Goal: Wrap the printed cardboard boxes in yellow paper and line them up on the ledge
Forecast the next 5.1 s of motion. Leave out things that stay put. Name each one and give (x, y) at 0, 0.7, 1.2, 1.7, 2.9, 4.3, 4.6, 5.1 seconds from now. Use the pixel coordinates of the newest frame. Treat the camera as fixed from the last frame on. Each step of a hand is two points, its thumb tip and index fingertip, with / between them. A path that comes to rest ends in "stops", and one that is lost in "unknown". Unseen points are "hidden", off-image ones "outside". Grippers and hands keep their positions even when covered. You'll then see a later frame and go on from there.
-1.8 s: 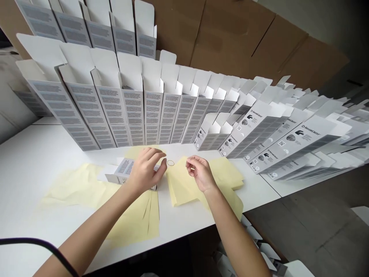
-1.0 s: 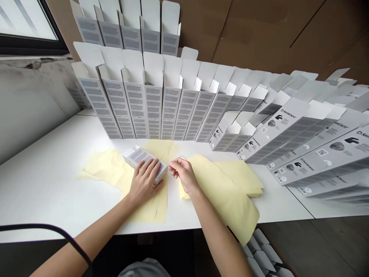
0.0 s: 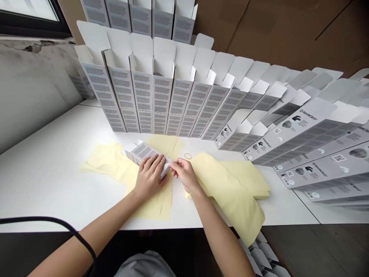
small printed cardboard box: (148, 158) (147, 158) (146, 158) (146, 158) (146, 158) (157, 160) (173, 154) (227, 132)
left hand: (165, 172)/(167, 159) (165, 172)/(167, 158) (165, 173)/(167, 158) (164, 172)/(167, 158) (164, 173)/(166, 160) (156, 161)/(130, 149) (173, 163)/(157, 142) (214, 143)/(216, 125)
right hand: (170, 163)/(172, 168) (165, 167)/(173, 168) (165, 165)/(168, 164) (163, 172)/(168, 164) (169, 167)/(170, 166) (173, 168)/(172, 168) (179, 174)/(180, 168) (216, 150)/(221, 140)

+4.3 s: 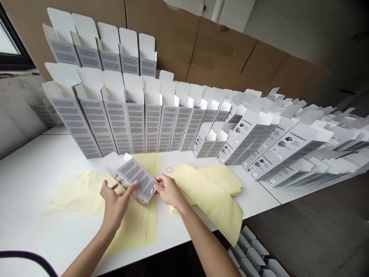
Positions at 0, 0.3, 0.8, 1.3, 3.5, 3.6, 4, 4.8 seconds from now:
small printed cardboard box: (136, 179) (146, 171) (188, 145) (194, 142) hidden hidden (194, 142) (194, 142)
small printed cardboard box: hidden hidden hidden hidden (25, 105) (15, 105) outside (129, 187)
left hand: (136, 181)/(107, 174) (152, 180)/(136, 162) (189, 153)/(188, 138) (190, 153)/(186, 145) (31, 114)/(32, 117) (26, 114)/(27, 117) outside (117, 173)/(114, 179)
right hand: (155, 185)/(153, 185) (161, 189)/(161, 183) (192, 160)/(195, 149) (194, 159)/(192, 155) (38, 113)/(37, 112) (33, 114)/(31, 111) (17, 180)/(42, 144) (144, 193)/(153, 171)

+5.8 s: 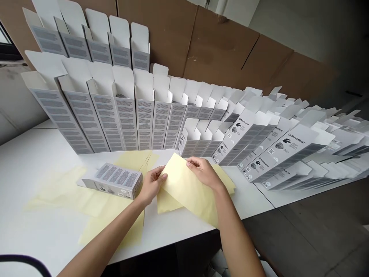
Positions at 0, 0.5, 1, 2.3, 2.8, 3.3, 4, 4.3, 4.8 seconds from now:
small printed cardboard box: (116, 181) (116, 181) (116, 181) (116, 181) (116, 181) (107, 178) stops
yellow paper sheet: (193, 189) (186, 179) (178, 175) (182, 184) (189, 186) stops
left hand: (169, 172)/(172, 167) (169, 180)/(170, 177) (165, 176)/(164, 178) (168, 176)/(164, 183) (164, 174)/(160, 176) (138, 187)/(136, 172) (134, 187)/(137, 173) stops
right hand: (187, 163)/(184, 165) (186, 152)/(182, 154) (168, 173)/(164, 173) (173, 160)/(173, 164) (176, 167)/(176, 169) (176, 168)/(177, 170) (143, 177)/(139, 178) (141, 180)/(136, 181) (138, 182)/(134, 183)

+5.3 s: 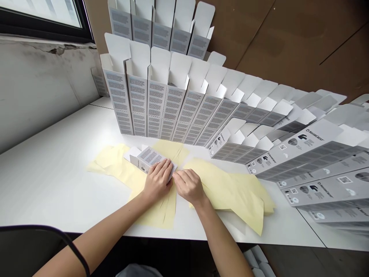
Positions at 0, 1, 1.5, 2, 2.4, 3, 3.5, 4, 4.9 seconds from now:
small printed cardboard box: (152, 162) (152, 161) (152, 161) (152, 161) (152, 161) (152, 161) (153, 160) (153, 160) (164, 165)
left hand: (171, 175)/(174, 165) (170, 176)/(174, 164) (171, 175)/(174, 164) (169, 176)/(174, 164) (169, 176)/(175, 165) (170, 175)/(174, 165) (168, 176)/(174, 165) (168, 176)/(174, 165) (159, 170)/(139, 157)
right hand: (177, 175)/(173, 176) (173, 183)/(169, 177) (175, 178)/(171, 171) (179, 167)/(177, 166) (171, 172)/(173, 166) (173, 173)/(174, 170) (176, 169)/(174, 167) (173, 169)/(173, 167) (176, 177)/(178, 174)

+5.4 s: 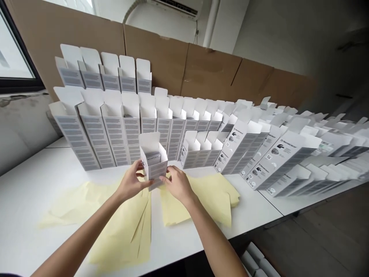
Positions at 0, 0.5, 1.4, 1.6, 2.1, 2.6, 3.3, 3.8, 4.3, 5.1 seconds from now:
small printed cardboard box: (154, 165) (177, 154) (179, 151) stops
small printed cardboard box: hidden hidden hidden hidden (48, 121) (48, 121) (46, 118) (51, 121) (26, 136) (105, 178)
left hand: (154, 179)/(149, 163) (175, 164)/(171, 151) (165, 170)/(163, 164) (148, 177)/(147, 173) (90, 179)/(95, 178) (37, 165)/(41, 165) (45, 132)/(47, 132) (47, 132)/(48, 131) unknown
right hand: (162, 177)/(165, 176) (182, 162)/(182, 161) (179, 167)/(176, 167) (175, 167)/(172, 168) (101, 183)/(98, 185) (47, 164)/(42, 162) (52, 124)/(52, 117) (60, 123)/(61, 123) (42, 139)/(40, 140) (114, 196)/(119, 173)

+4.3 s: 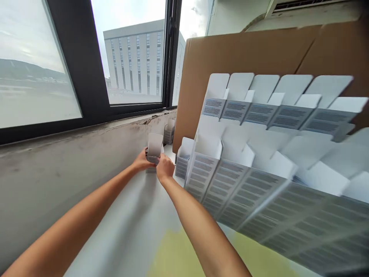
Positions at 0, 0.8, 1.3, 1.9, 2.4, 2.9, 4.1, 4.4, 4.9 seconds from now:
small printed cardboard box: (154, 153) outside outside outside stops
right hand: (161, 159)/(159, 159) outside outside outside outside unknown

